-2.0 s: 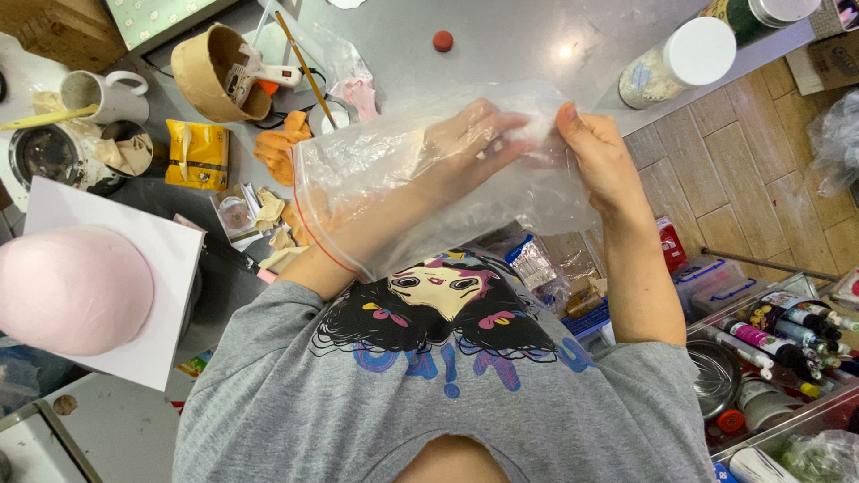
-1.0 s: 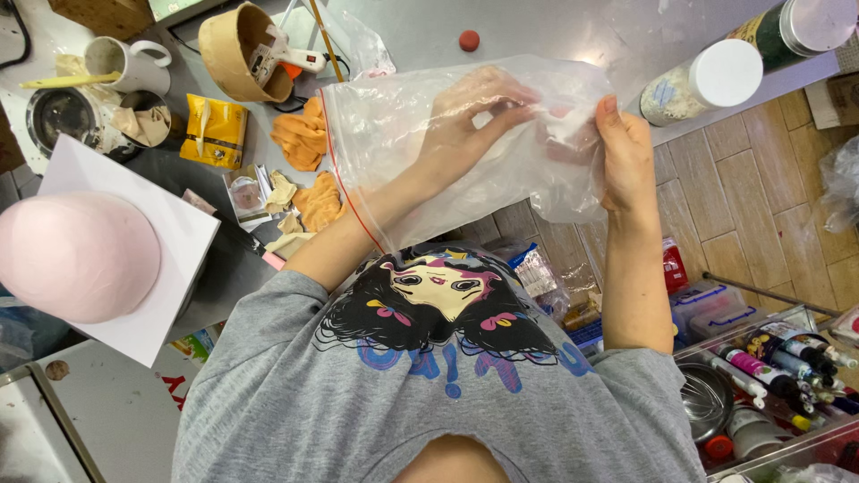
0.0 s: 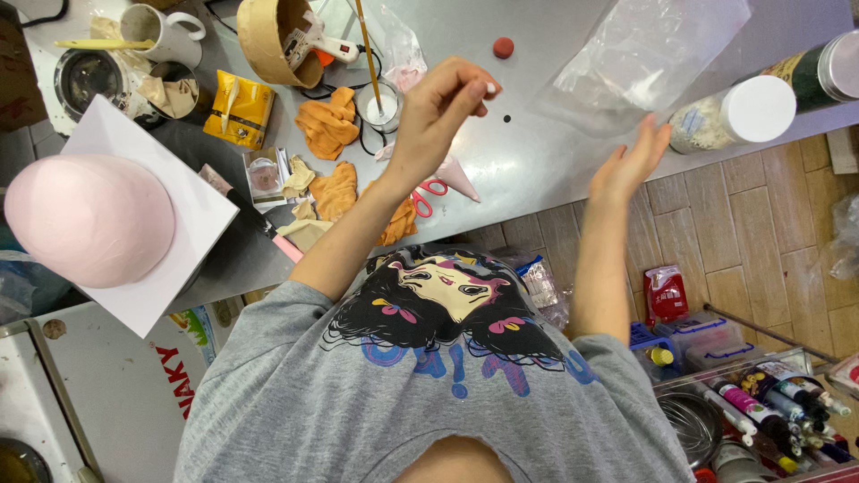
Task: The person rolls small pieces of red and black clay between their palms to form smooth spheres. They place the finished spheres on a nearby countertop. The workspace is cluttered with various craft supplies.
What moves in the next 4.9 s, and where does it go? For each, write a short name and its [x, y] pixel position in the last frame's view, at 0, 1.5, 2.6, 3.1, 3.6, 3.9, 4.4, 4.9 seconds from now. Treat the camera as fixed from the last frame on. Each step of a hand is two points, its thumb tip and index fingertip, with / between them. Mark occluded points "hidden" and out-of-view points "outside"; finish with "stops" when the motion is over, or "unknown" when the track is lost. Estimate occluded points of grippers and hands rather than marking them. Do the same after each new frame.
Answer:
tiny white clay piece: [490, 89] hidden hidden hidden [541, 180] [549, 175] hidden hidden
left hand: [480, 85]/[490, 91] [497, 170]/[496, 159] [490, 170]/[494, 159] [527, 189]/[512, 172] [518, 212]/[532, 179] [514, 209]/[519, 177] [530, 236]/[536, 154] [521, 231]/[517, 173]
right hand: [652, 117]/[668, 111] [548, 134]/[545, 149] [549, 105]/[560, 101] [575, 137]/[527, 100] [619, 142]/[586, 89] [632, 146]/[599, 87] [618, 146]/[580, 84] [620, 126]/[578, 72]

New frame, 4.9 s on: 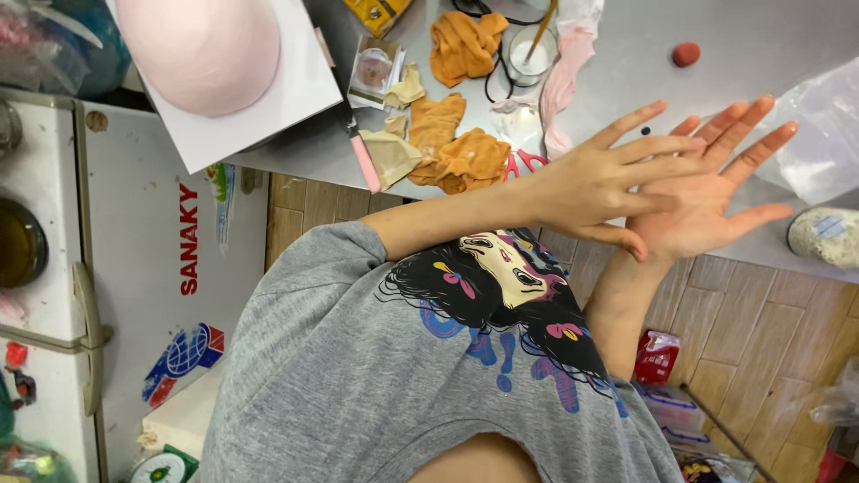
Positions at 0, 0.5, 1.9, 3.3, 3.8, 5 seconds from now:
tiny white clay piece: hidden hidden hidden [659, 204] hidden [539, 142]
left hand: [646, 263]/[669, 202] [647, 255]/[672, 191] [638, 271]/[682, 201] [651, 226]/[674, 200] [651, 218]/[660, 206] [529, 141]/[540, 142]
right hand: [794, 204]/[787, 127] [787, 199]/[780, 117] [789, 212]/[784, 123] [789, 215]/[788, 125] [789, 230]/[779, 130] [636, 143]/[661, 125]

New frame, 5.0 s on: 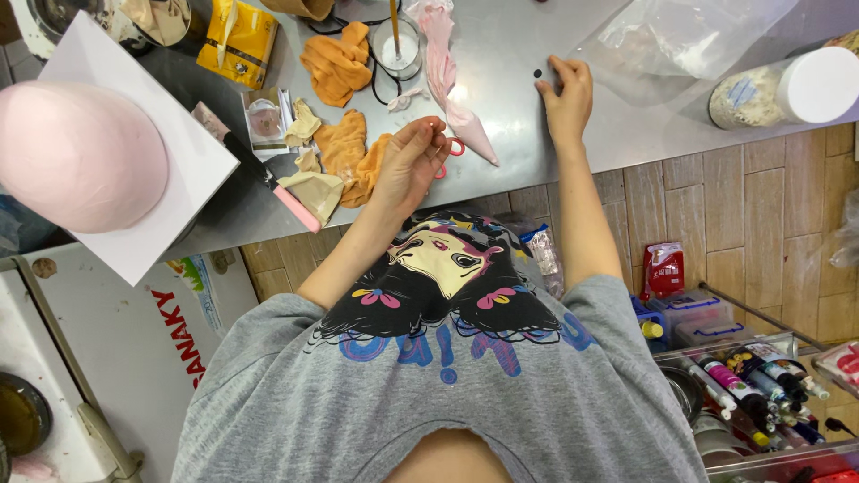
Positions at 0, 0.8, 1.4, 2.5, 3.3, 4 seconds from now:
tiny white clay piece: [432, 126] [428, 123] [435, 121] hidden [470, 131] [483, 133]
small black clay disc: [537, 74] [537, 74] [525, 70] [466, 129] [468, 133] [479, 133]
left hand: [422, 130]/[434, 125] [417, 127]/[430, 124] [426, 122]/[435, 115] [465, 141]/[462, 117] [467, 141]/[466, 121] [474, 154]/[481, 109]
right hand: [538, 85]/[552, 59] [529, 79]/[544, 57] [522, 73]/[530, 64] [469, 133]/[487, 118] [461, 145]/[481, 126] [486, 139]/[512, 96]

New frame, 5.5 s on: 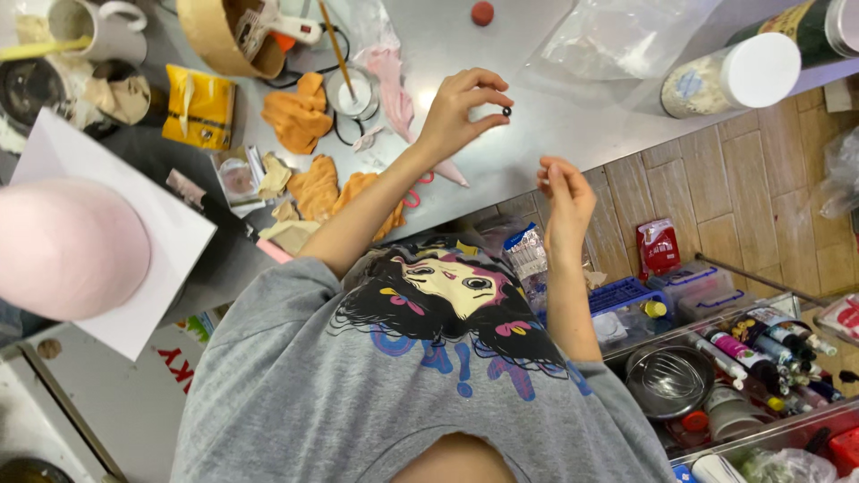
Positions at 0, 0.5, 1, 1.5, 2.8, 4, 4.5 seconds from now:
tiny white clay piece: [506, 111] [502, 99] [498, 89] [495, 80] hidden hidden hidden
small black clay disc: [506, 111] [496, 81] [495, 80] [495, 80] hidden hidden hidden
left hand: [507, 123]/[506, 105] [493, 94]/[499, 78] [484, 116]/[500, 75] [484, 97]/[493, 61] [480, 91]/[501, 74] outside outside
right hand: [556, 166]/[546, 160] [557, 206]/[551, 200] [540, 196]/[533, 191] [542, 182]/[534, 178] [530, 185]/[522, 181] [56, 467]/outside outside

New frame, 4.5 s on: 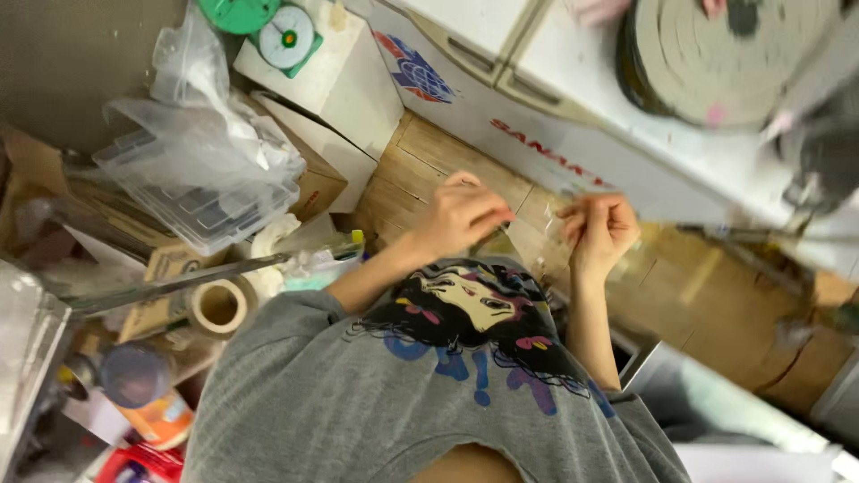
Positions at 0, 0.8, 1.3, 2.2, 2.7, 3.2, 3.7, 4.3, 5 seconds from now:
left hand: [507, 217]/[507, 211] outside outside outside outside [611, 63]/[646, 55] [621, 257]/[649, 261] [549, 330]/[590, 351] [477, 345]/[500, 387]
right hand: [597, 194]/[580, 198] outside outside outside outside [720, 111]/[745, 41] [683, 354]/[742, 300] [587, 439]/[666, 421] [474, 478]/outside

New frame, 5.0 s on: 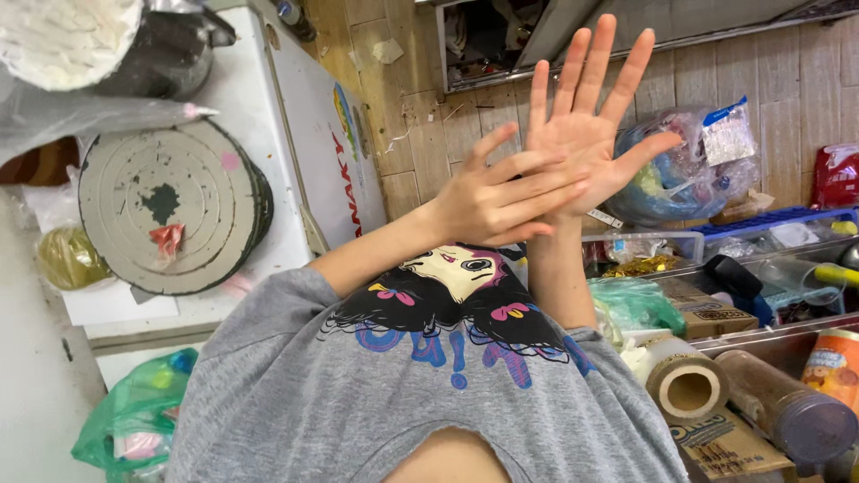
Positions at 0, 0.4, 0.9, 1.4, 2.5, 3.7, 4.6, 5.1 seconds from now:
left hand: [558, 233]/[579, 182] [671, 190]/[707, 116] [784, 132]/[811, 58] [784, 115]/[826, 28] [798, 135]/[850, 44] [828, 123]/[854, 32] [809, 145]/outside [830, 85]/outside
right hand: [692, 137]/[651, 37] [841, 87]/outside outside outside outside outside outside outside

